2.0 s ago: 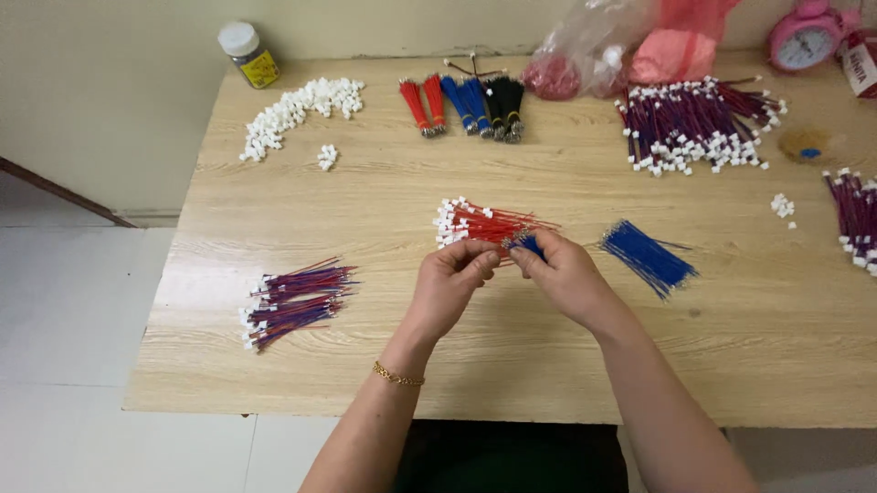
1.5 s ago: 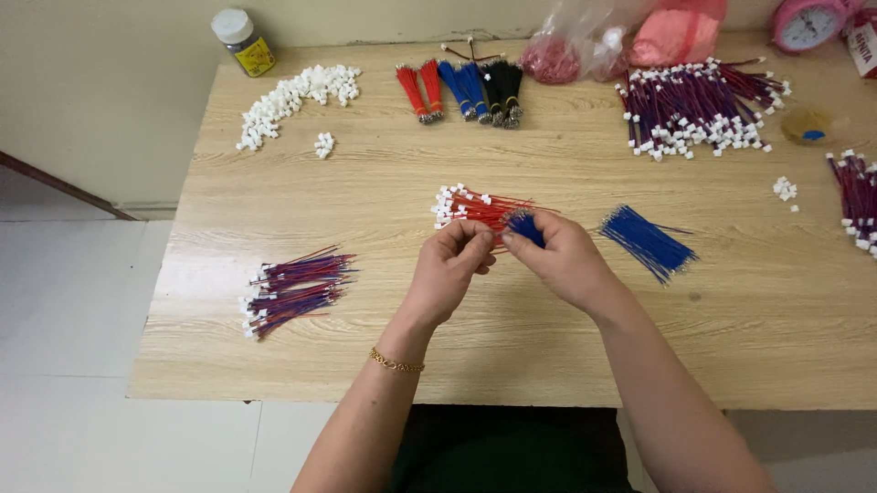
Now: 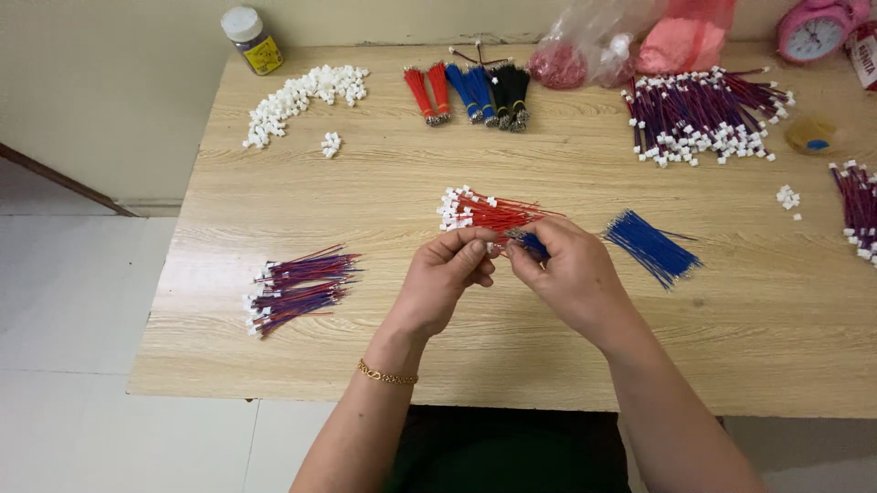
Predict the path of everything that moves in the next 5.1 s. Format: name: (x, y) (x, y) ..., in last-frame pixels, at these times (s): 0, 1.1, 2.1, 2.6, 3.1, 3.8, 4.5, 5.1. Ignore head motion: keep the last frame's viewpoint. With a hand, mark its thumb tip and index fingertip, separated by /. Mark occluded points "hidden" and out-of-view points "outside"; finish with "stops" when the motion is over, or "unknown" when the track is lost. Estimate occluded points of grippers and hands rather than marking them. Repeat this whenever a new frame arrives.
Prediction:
bunch of blue wires: (530, 244) (517, 253) (536, 250) (522, 258) (518, 251) (526, 250) (522, 257) (515, 254)
red wire with white connector: (499, 252) (498, 256) (507, 294) stops
left hand: (482, 244)/(494, 235) (486, 256)/(492, 247) (493, 253)/(489, 246) (495, 259)/(495, 253) (488, 256)/(493, 251) (484, 250)/(496, 245) (480, 251)/(493, 248) (484, 257)/(492, 252)
right hand: (504, 248)/(510, 238) (504, 259)/(509, 255) (525, 256)/(522, 253) (507, 262)/(506, 260) (506, 253)/(505, 264) (505, 257)/(514, 256) (506, 266)/(515, 269) (502, 257)/(511, 266)

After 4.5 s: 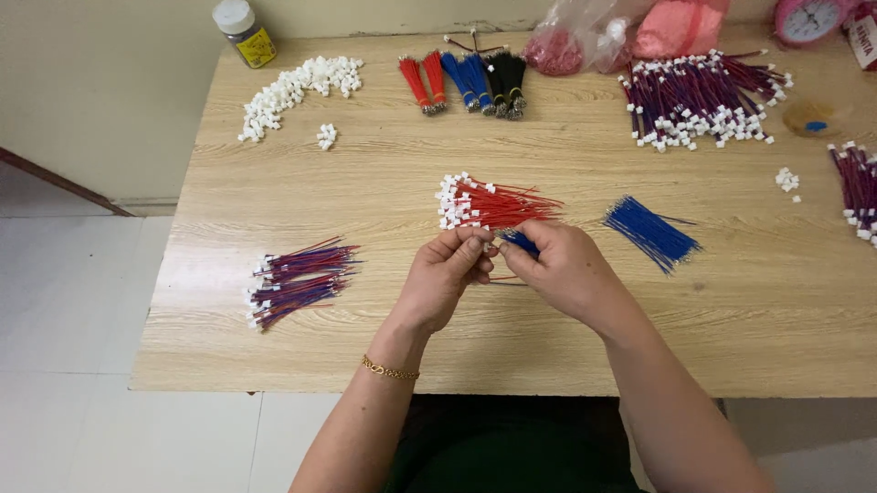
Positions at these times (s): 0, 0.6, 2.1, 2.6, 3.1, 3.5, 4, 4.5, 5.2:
bunch of blue wires: (521, 242) (514, 240) (543, 227) (530, 231) (526, 237) (526, 233) (531, 236) (521, 245) (516, 244)
red wire with white connector: (496, 245) (497, 243) (506, 271) stops
red wire with white connector: hidden hidden (473, 215) (483, 227) (495, 240) (496, 240) (498, 240) (494, 240) (490, 238)
left hand: (479, 238)/(492, 235) (483, 245)/(491, 239) (455, 227)/(451, 221) (474, 236)/(466, 218) (491, 247)/(492, 233) (488, 245)/(491, 237) (485, 243)/(489, 233) (478, 236)/(484, 224) (473, 237)/(480, 225)
right hand: (505, 252)/(514, 255) (501, 244)/(511, 252) (522, 225)/(522, 223) (503, 230)/(501, 219) (506, 242)/(509, 239) (510, 237)/(502, 233) (507, 247)/(509, 238) (502, 249)/(508, 239) (498, 248)/(507, 244)

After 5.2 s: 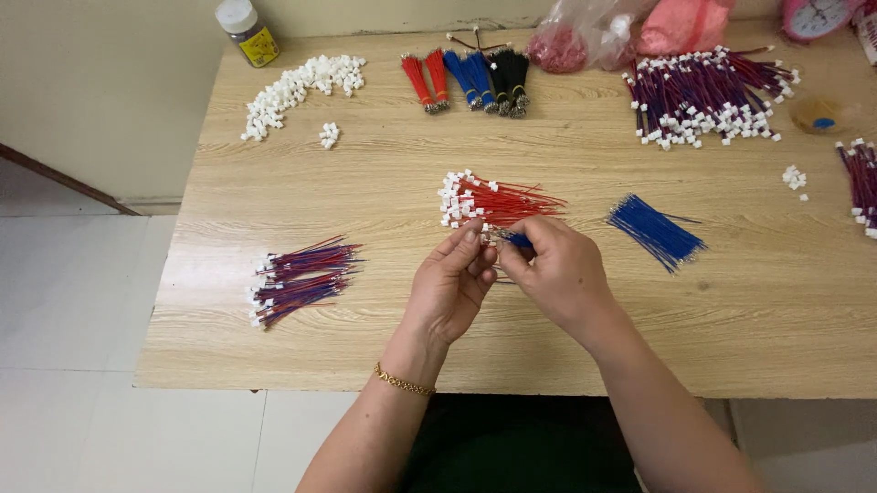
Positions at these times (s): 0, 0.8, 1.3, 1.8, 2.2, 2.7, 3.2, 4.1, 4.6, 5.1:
bunch of blue wires: (518, 241) (519, 237) (515, 237) (515, 239) (530, 228) (532, 235) (535, 234) (523, 241) (527, 240) (518, 243)
red wire with white connector: (492, 236) (495, 239) (505, 291) stops
red wire with white connector: hidden (478, 229) (480, 236) (492, 240) (500, 242) (497, 238) (496, 235) (493, 243) stops
left hand: (475, 235)/(482, 222) (474, 237)/(477, 226) (473, 241)/(471, 227) (484, 238)/(487, 234) (485, 236)/(491, 237) (481, 244)/(487, 226) (473, 235)/(481, 227) (481, 249)/(483, 233) stops
right hand: (500, 245)/(508, 241) (510, 243)/(509, 238) (506, 243)/(507, 253) (501, 237)/(497, 240) (513, 226)/(506, 234) (507, 233)/(505, 234) (509, 236)/(516, 237) (507, 249)/(514, 250) stops

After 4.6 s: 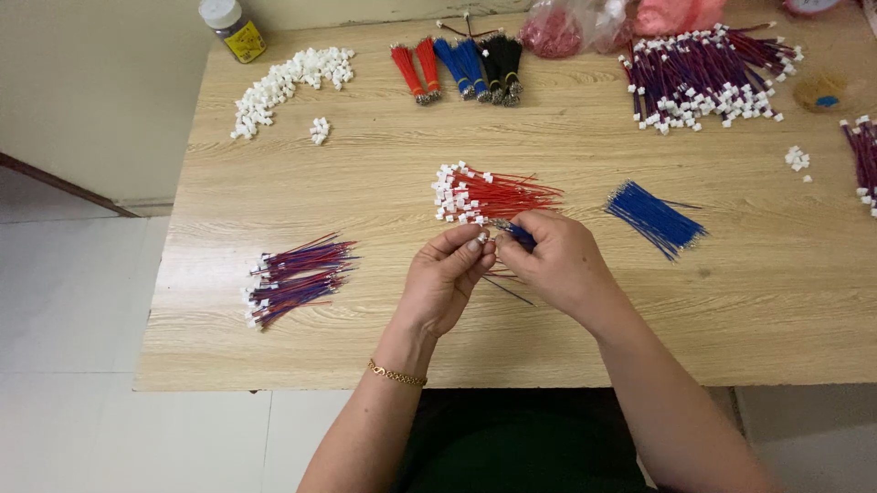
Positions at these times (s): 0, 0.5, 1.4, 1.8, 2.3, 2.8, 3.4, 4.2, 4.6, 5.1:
bunch of blue wires: (519, 234) (511, 237) (536, 207) (525, 222) (518, 227) (517, 229) (510, 233) (543, 200) (531, 219) (516, 223)
red wire with white connector: (488, 240) (487, 239) (501, 253) (501, 253) hidden hidden hidden hidden hidden hidden
red wire with white connector: hidden hidden (461, 214) (479, 225) (489, 233) (487, 232) (489, 231) (504, 256) hidden hidden
left hand: (477, 246)/(478, 230) (479, 246)/(480, 234) (442, 219)/(438, 211) (461, 225)/(462, 211) (479, 230)/(482, 228) (470, 230)/(476, 221) (480, 234)/(483, 225) (463, 224)/(458, 216) (470, 228)/(464, 213) (488, 229)/(488, 220)
right hand: (505, 242)/(511, 246) (499, 243)/(504, 245) (530, 208)/(526, 213) (503, 221)/(502, 225) (496, 232)/(495, 225) (498, 234)/(499, 233) (494, 239)/(503, 241) (534, 203)/(533, 215) (513, 221)/(512, 214) (500, 228)/(500, 226)

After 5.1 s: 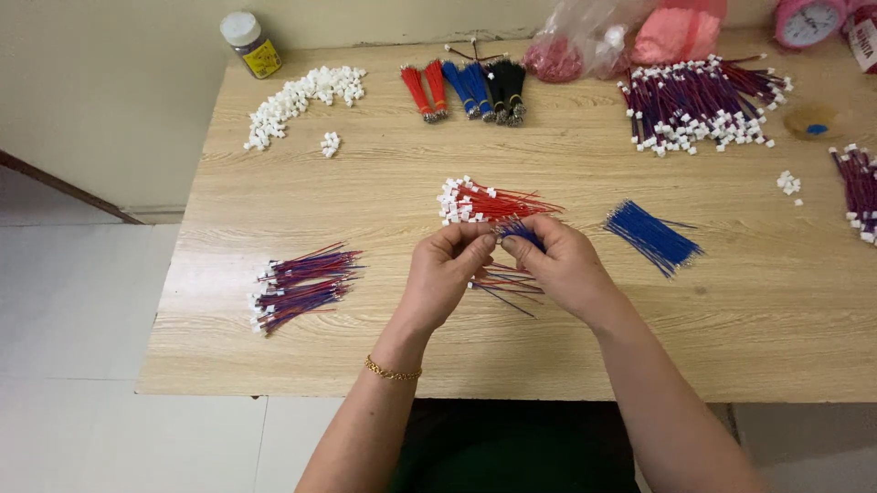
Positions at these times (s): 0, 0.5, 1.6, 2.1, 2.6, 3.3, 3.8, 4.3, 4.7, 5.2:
bunch of blue wires: (521, 234) (528, 230) (524, 231) (528, 233) (526, 241) (516, 241) (563, 202) (545, 217) (529, 227) (536, 234)
red wire with white connector: (497, 240) (498, 242) (499, 237) (498, 242) (493, 245) (494, 247) (514, 266) hidden hidden hidden
red wire with white connector: hidden hidden hidden hidden hidden hidden hidden (491, 216) (495, 220) (502, 242)
left hand: (493, 239)/(494, 231) (491, 241)/(493, 237) (494, 240)/(494, 233) (488, 241)/(492, 234) (480, 241)/(491, 231) (488, 249)/(494, 241) (474, 245)/(473, 234) (479, 231)/(475, 220) (481, 225)/(480, 212) (493, 244)/(497, 236)
right hand: (505, 238)/(505, 236) (509, 242)/(508, 233) (509, 235)/(505, 232) (506, 241)/(509, 235) (508, 249)/(514, 250) (506, 245)/(509, 247) (560, 203)/(551, 217) (542, 219)/(535, 229) (517, 235)/(512, 228) (510, 240)/(511, 235)

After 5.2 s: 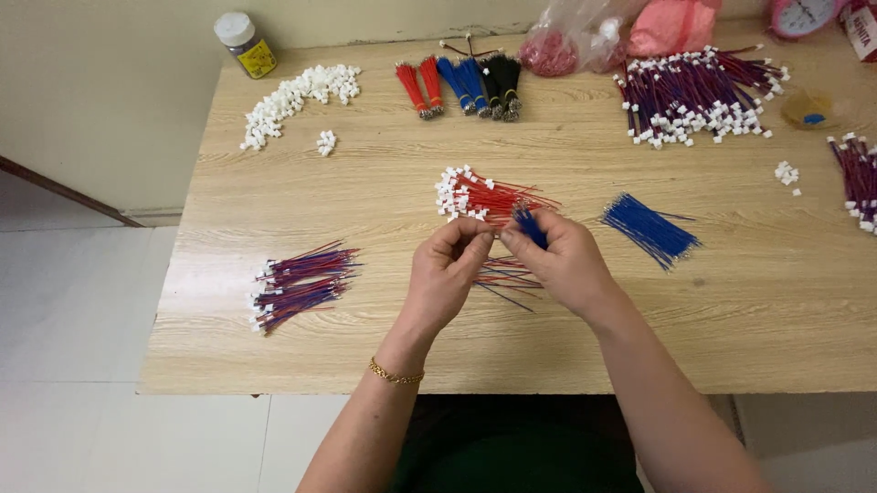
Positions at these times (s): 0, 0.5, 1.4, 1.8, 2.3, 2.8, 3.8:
bunch of blue wires: (530, 227) (530, 229) (515, 233) (510, 233) (550, 201) (548, 217) (515, 234)
red wire with white connector: (496, 236) (495, 235) (491, 244) (487, 242) (508, 257) hidden hidden
red wire with white connector: hidden hidden hidden hidden hidden (498, 214) (490, 240)
left hand: (487, 238)/(491, 230) (480, 239)/(486, 225) (484, 241)/(488, 228) (480, 247)/(482, 232) (469, 238)/(467, 228) (486, 221)/(485, 208) (481, 241)/(483, 229)
right hand: (504, 233)/(505, 229) (510, 233)/(512, 229) (498, 235)/(503, 231) (497, 239)/(502, 240) (546, 206)/(540, 219) (530, 220)/(529, 216) (503, 241)/(506, 234)

